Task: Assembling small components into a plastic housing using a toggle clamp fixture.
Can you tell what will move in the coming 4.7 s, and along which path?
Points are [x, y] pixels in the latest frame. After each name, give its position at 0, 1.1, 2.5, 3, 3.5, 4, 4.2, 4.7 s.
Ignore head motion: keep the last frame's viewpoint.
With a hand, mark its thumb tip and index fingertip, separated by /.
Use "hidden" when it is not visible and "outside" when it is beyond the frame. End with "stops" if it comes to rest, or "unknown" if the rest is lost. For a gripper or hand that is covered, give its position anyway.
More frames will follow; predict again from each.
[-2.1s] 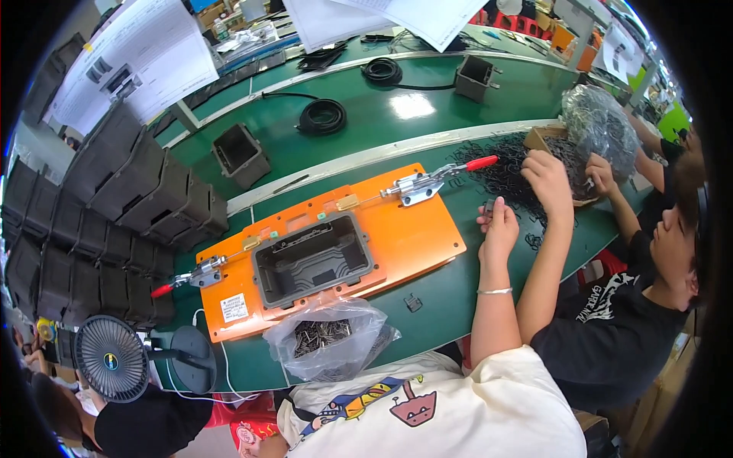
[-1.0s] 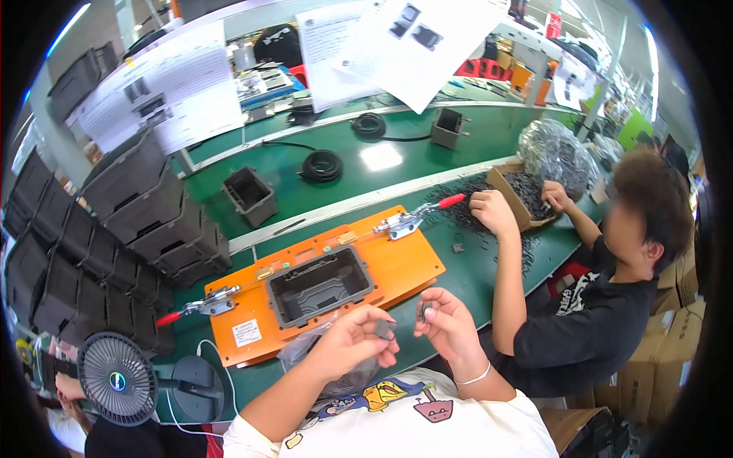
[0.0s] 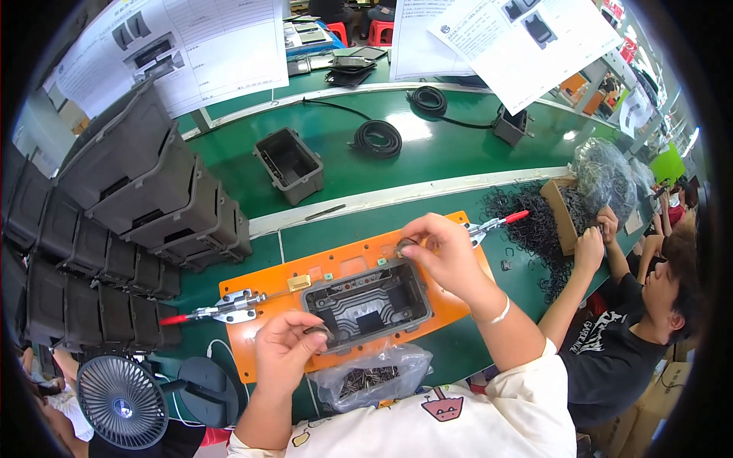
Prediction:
small gray plastic latch: [318, 332] hidden [315, 273] stops
small gray plastic latch: [405, 246] [388, 252] [388, 249] [388, 249] [388, 249] [385, 250] hidden hidden
left hand: [323, 337]/[319, 320] [311, 277]/[308, 271] [356, 386]/[355, 382] [353, 387]/[353, 383] [293, 288]/[291, 283] [292, 299]/[297, 279] [256, 305]/[242, 283] [144, 311]/[154, 303]
right hand: [405, 252]/[405, 233] [392, 271]/[391, 245] [387, 378]/[385, 373] [386, 381]/[387, 377] [405, 254]/[405, 246] [389, 270]/[387, 251] [331, 273]/[330, 254] [323, 283]/[323, 264]

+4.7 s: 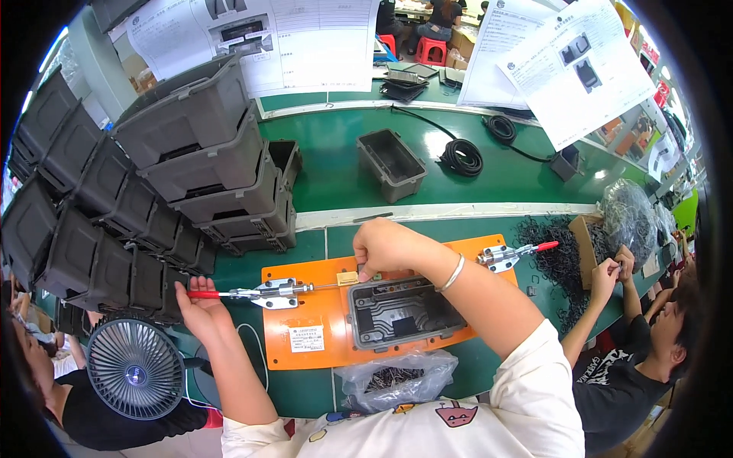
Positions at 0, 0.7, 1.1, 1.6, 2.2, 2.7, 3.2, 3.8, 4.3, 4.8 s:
dark gray plastic housing: [405, 311] [405, 311] [405, 311] [405, 311] [405, 311] [404, 307] [424, 315] [495, 170] stops
dark gray plastic housing: [392, 165] [392, 165] [392, 165] [392, 165] [392, 165] [392, 165] [392, 165] [392, 165] [431, 164] [425, 306]
red-handled toggle clamp: [243, 294] [262, 286] [250, 294] stops
small gray plastic latch: [365, 271] [365, 271] [365, 271] [365, 271] [365, 271] [365, 271] [376, 314] hidden hidden hidden
small gray plastic latch: hidden hidden [431, 259] [431, 259] [431, 259] [431, 259] [480, 254] hidden hidden hidden
left hand: [175, 283]/[185, 277] [252, 258]/[245, 265] [425, 283]/[410, 265] [429, 279]/[419, 266] [427, 281]/[418, 262] [360, 314]/[337, 300] [379, 364]/[357, 364] [411, 328]/[398, 312] [416, 323]/[401, 292] [358, 325]/[359, 272]
right hand: [365, 283]/[367, 265] [411, 248]/[418, 228] [570, 224]/[552, 228] [572, 192]/[561, 215] [461, 225]/[474, 243] [444, 296]/[460, 271] [470, 290]/[481, 283] [478, 163]/[477, 170] [444, 178]/[444, 157] [436, 363]/[422, 323]

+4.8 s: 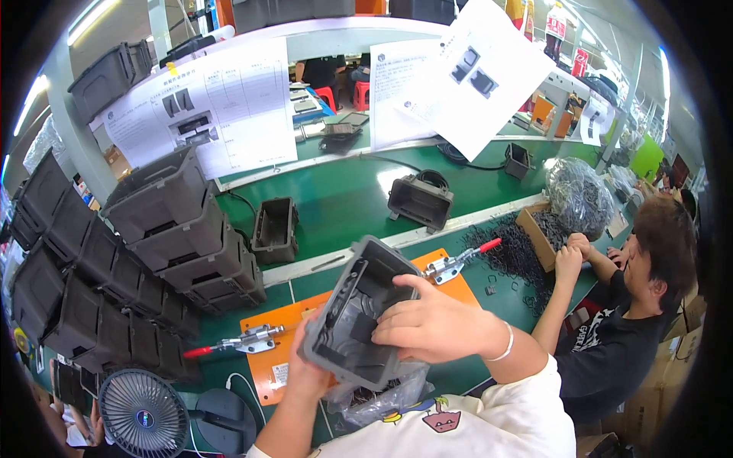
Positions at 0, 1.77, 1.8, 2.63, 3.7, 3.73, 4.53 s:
dark gray plastic housing: [361, 314] [370, 329] stops
small gray plastic latch: hidden hidden hidden [345, 362] [360, 353] [360, 353] [351, 350]
small gray plastic latch: hidden [477, 322] [478, 322] [384, 338] [384, 283] stops
left hand: [323, 347]/[320, 307] [331, 350]/[326, 336] [333, 349]/[327, 336] [339, 360]/[347, 357] [360, 356]/[362, 342] [359, 355]/[361, 341] [356, 356]/[342, 343]
right hand: [399, 368]/[375, 334] [472, 327]/[484, 319] [472, 328]/[484, 320] [378, 333]/[379, 329] [381, 283]/[382, 278] [380, 283]/[381, 278] [388, 319]/[387, 288]

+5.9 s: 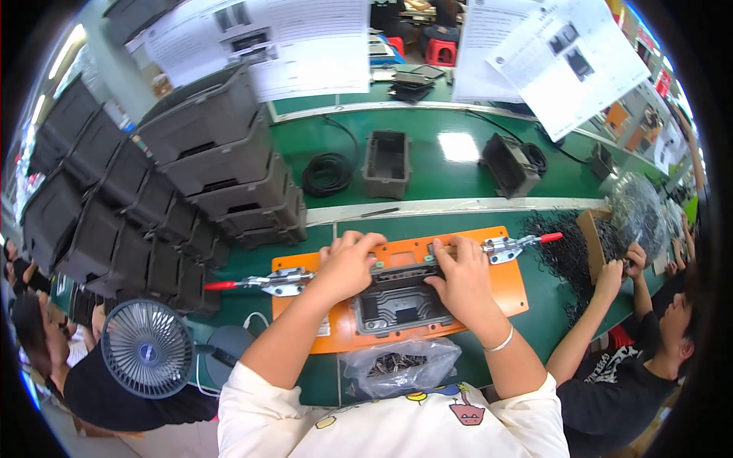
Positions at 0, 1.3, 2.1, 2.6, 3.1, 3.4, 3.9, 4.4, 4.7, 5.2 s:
red-handled toggle clamp: [259, 283] [259, 283] [259, 283] [263, 283] [269, 278] [287, 277] [259, 284] stops
left hand: [369, 261]/[381, 241] [374, 382]/[382, 378] [344, 276]/[343, 268] [233, 289]/[224, 286] [241, 244]/[248, 254] [328, 262]/[317, 267] [421, 275]/[409, 254] [436, 270]/[425, 255] [434, 276]/[422, 255] [362, 311]/[340, 306]
right hand: [433, 281]/[438, 243] [409, 376]/[408, 371] [449, 261]/[448, 247] [374, 280]/[371, 246] [374, 281]/[371, 250] [374, 283]/[370, 248] [556, 221]/[556, 227] [469, 224]/[471, 216] [485, 209]/[489, 196] [451, 289]/[466, 279]

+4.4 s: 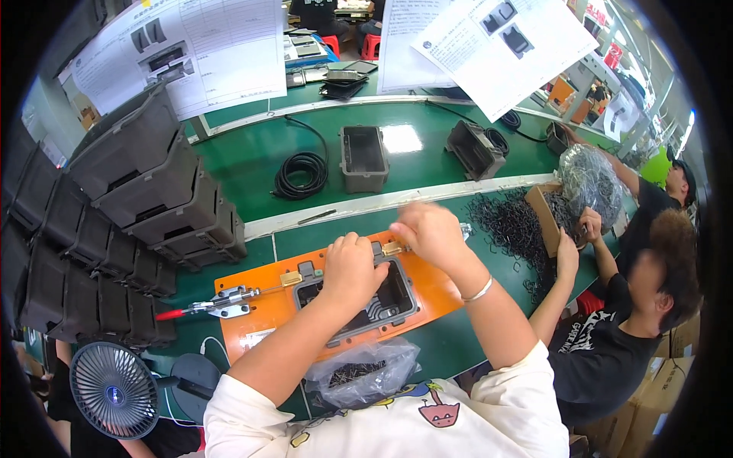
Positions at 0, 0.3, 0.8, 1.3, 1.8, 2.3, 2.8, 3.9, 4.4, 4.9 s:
dark gray plastic housing: [364, 300] [364, 300] [354, 298] [357, 318] [368, 295] [352, 287] [351, 222] [286, 166] stops
dark gray plastic housing: [364, 158] [364, 158] [364, 158] [364, 158] [364, 158] [364, 158] [364, 158] [309, 241] [339, 282] [354, 286]
small gray plastic latch: [306, 269] [306, 269] [306, 269] [315, 327] [312, 265] [311, 286] [301, 190] hidden hidden hidden
small gray plastic latch: [377, 248] [377, 248] [377, 248] [421, 244] [376, 274] [375, 237] [373, 163] hidden hidden hidden
left hand: [382, 267]/[368, 253] [381, 274]/[364, 254] [311, 320]/[288, 318] [329, 384]/[301, 396] [316, 295]/[312, 284] [306, 329]/[285, 346] [299, 321]/[267, 306] [345, 316]/[283, 266] [311, 316]/[262, 266] [311, 299]/[297, 278]
right hand: [410, 216]/[411, 207] [425, 198]/[428, 185] [401, 284]/[414, 272] [419, 290]/[435, 285] [411, 330]/[433, 337] [407, 273]/[423, 270] [388, 199]/[388, 193] [342, 301]/[313, 235] [364, 325]/[345, 304] [351, 316]/[337, 298]

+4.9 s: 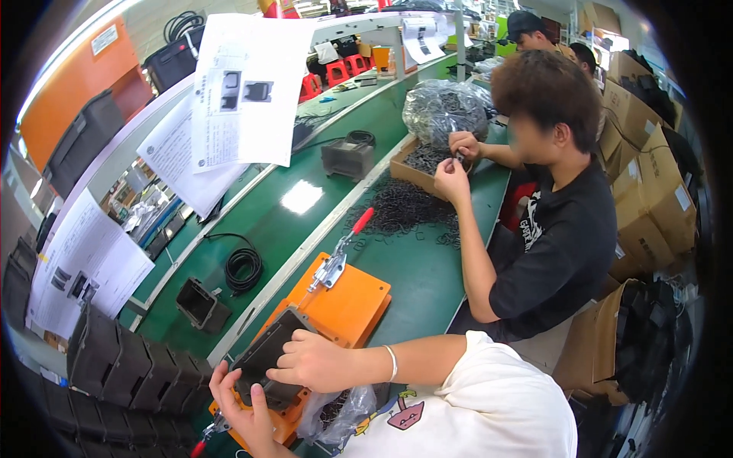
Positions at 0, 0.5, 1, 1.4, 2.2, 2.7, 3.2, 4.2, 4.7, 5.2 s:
dark gray plastic housing: [273, 357] [265, 353] [276, 356] [280, 355] [276, 354] [275, 353] [274, 353] [293, 314] [284, 308] [282, 300]
left hand: [255, 383]/[239, 376] [278, 393]/[270, 395] [297, 394]/[282, 399] [315, 399]/[286, 396] [304, 399]/[284, 398] [300, 397]/[282, 396] [291, 395]/[276, 394] [329, 366]/[304, 361] [319, 346]/[297, 342] [317, 344]/[293, 338]
right hand: [296, 377]/[274, 371] [296, 381]/[285, 380] [308, 395]/[312, 370] [318, 391]/[313, 366] [313, 391]/[308, 368] [311, 391]/[306, 368] [307, 392]/[302, 369] [326, 339]/[322, 321] [314, 333]/[312, 315] [310, 322]/[311, 307]

